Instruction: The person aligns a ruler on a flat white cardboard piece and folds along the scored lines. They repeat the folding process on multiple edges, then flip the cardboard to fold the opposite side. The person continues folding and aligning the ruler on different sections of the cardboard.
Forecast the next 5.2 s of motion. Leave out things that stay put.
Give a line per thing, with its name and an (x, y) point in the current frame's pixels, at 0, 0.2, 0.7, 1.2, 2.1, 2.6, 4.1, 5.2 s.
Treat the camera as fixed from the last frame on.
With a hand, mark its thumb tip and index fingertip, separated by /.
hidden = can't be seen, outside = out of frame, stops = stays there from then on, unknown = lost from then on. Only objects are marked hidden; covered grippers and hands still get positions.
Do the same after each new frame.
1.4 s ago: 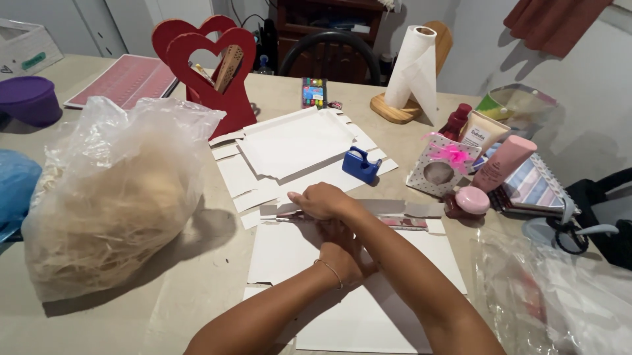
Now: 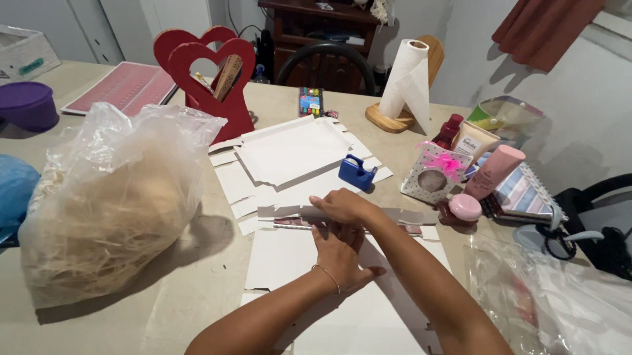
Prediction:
white die-cut cardboard box blank: (348, 291) (348, 291) (350, 292) (350, 292) (349, 293) (348, 293) (343, 275) (343, 277)
pink patterned ruler: (348, 227) (347, 226) (348, 227) (348, 228) (348, 227) (348, 228) (344, 226) (336, 187)
left hand: (382, 271)/(357, 224) (386, 269)/(361, 226) (382, 271)/(356, 227) (386, 269)/(356, 234) (388, 270)/(361, 229) (387, 269)/(361, 229) (299, 175)/(291, 157) (328, 241)/(326, 196)
right hand: (309, 198)/(332, 217) (297, 197)/(321, 218) (301, 199)/(323, 218) (328, 200)/(353, 221) (360, 203)/(377, 224) (374, 203)/(395, 223) (374, 236)/(373, 219) (371, 224)/(367, 196)

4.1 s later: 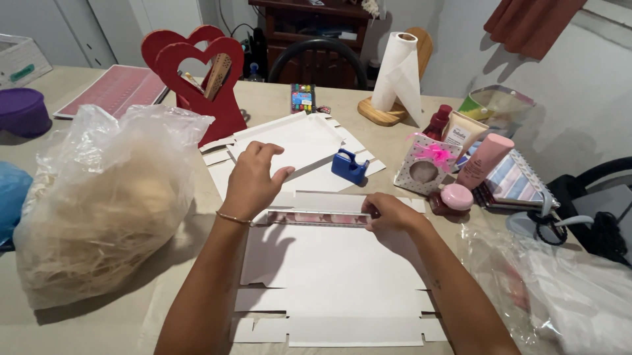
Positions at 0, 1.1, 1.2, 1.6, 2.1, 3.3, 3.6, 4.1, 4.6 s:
white die-cut cardboard box blank: (338, 268) (338, 270) (338, 271) (340, 279) (341, 281) (342, 277) (342, 277) (341, 281) (339, 289)
pink patterned ruler: (338, 220) (328, 182) stops
left hand: (289, 171)/(280, 153) (322, 235)/(319, 191) (322, 237)/(320, 196) (321, 236)/(324, 213) (323, 238)/(328, 213) (302, 212)/(305, 204) (301, 212)/(304, 204) (312, 229)/(314, 207) (313, 236)/(324, 218)
right hand: (367, 229)/(366, 212) (363, 217)/(359, 190) (364, 219)/(359, 198) (362, 228)/(355, 214) (360, 229)/(354, 216) (383, 213)/(378, 202) (382, 214)/(378, 204) (368, 230)/(366, 211) (362, 238)/(354, 220)

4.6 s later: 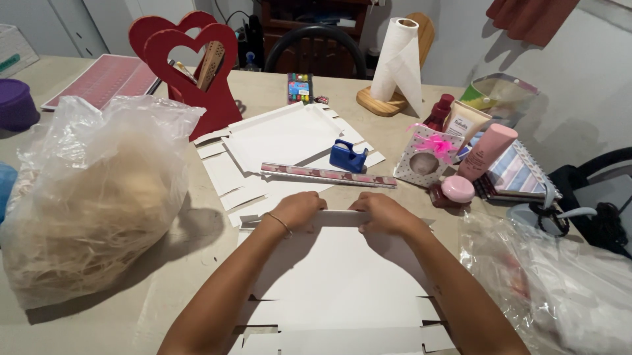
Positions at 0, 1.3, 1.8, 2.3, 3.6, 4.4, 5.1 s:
left hand: (311, 231)/(322, 212) (319, 242)/(330, 217) (321, 243)/(320, 213) (321, 244)/(307, 212) (307, 242)/(293, 217) (305, 228)/(302, 216) (318, 237)/(317, 218)
right hand: (361, 232)/(352, 214) (345, 244)/(343, 217) (355, 243)/(360, 218) (353, 244)/(369, 217) (376, 242)/(378, 212) (366, 244)/(366, 217) (354, 233)/(362, 220)

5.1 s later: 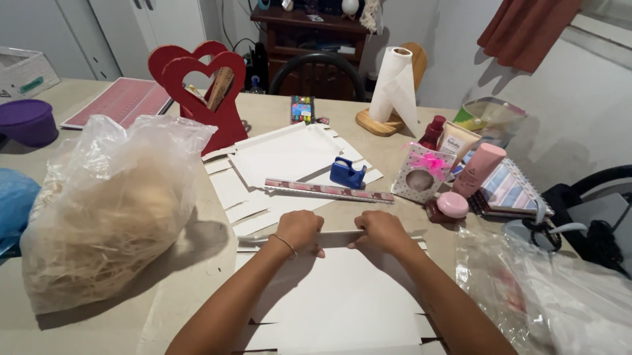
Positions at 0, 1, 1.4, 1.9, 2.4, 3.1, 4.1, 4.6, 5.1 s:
white die-cut cardboard box blank: (338, 304) (337, 304) (335, 304) (326, 234) (326, 179) (333, 202) (327, 276) (327, 278) (331, 283)
pink patterned ruler: (330, 190) (330, 190) (330, 190) (330, 190) hidden hidden (325, 189) (324, 184) (329, 212)
left hand: (318, 250)/(318, 232) (322, 258)/(325, 236) (327, 252)/(328, 234) (278, 185)/(278, 182) (276, 163)/(277, 163) (272, 200)/(265, 217) (340, 307)/(355, 237) (347, 306)/(347, 243) (357, 267)/(347, 240)
right hand: (354, 247)/(361, 234) (338, 257)/(341, 236) (340, 257)/(340, 233) (390, 195)/(412, 162) (373, 191)/(385, 184) (380, 194)/(379, 172) (338, 198)/(336, 190) (345, 190)/(342, 183) (348, 208)/(353, 209)

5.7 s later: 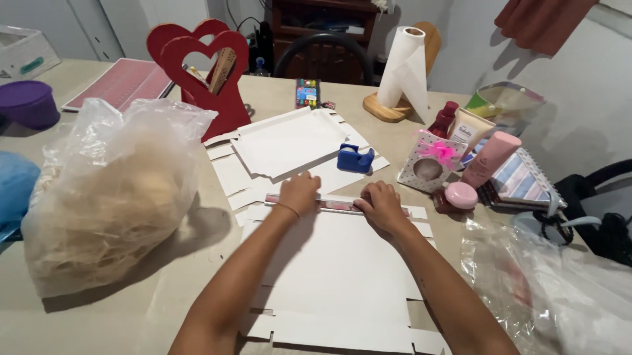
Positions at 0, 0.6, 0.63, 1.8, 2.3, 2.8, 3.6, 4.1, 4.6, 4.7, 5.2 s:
left hand: (317, 205)/(316, 187) (311, 210)/(311, 196) (311, 211)/(311, 196) (304, 206)/(309, 194) (310, 209)/(317, 196) (312, 207)/(316, 196) (325, 201)/(325, 193) (326, 202)/(326, 193) (326, 203)/(330, 198) (327, 204)/(330, 199) (329, 208)/(329, 199)
right hand: (354, 202)/(363, 195) (373, 211)/(376, 200) (373, 211)/(377, 200) (376, 210)/(378, 204) (366, 204)/(369, 200) (349, 203)/(353, 197) (348, 202)/(349, 197) stops

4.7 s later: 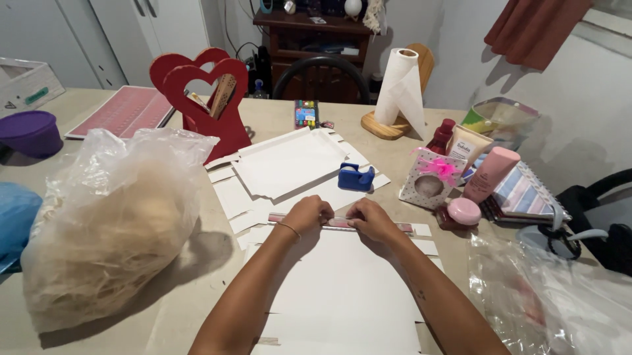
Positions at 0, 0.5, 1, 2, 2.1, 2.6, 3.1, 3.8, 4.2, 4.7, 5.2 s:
left hand: (328, 224)/(331, 218) (331, 227)/(330, 218) (333, 230)/(330, 219) (332, 229)/(331, 219) (330, 227)/(332, 218) (333, 229)/(331, 218) (334, 229)/(332, 218) (334, 230)/(334, 218) (334, 229)/(330, 218) (329, 228)/(323, 215) (329, 227)/(317, 216)
right hand: (348, 223)/(348, 216) (346, 222)/(345, 215) (347, 222)/(346, 216) (347, 222)/(343, 214) (348, 222)/(343, 214) (346, 222)/(342, 215) (346, 222)/(341, 216) (347, 222)/(342, 216) (347, 222)/(346, 215) (350, 223)/(356, 218) (350, 223)/(366, 222)

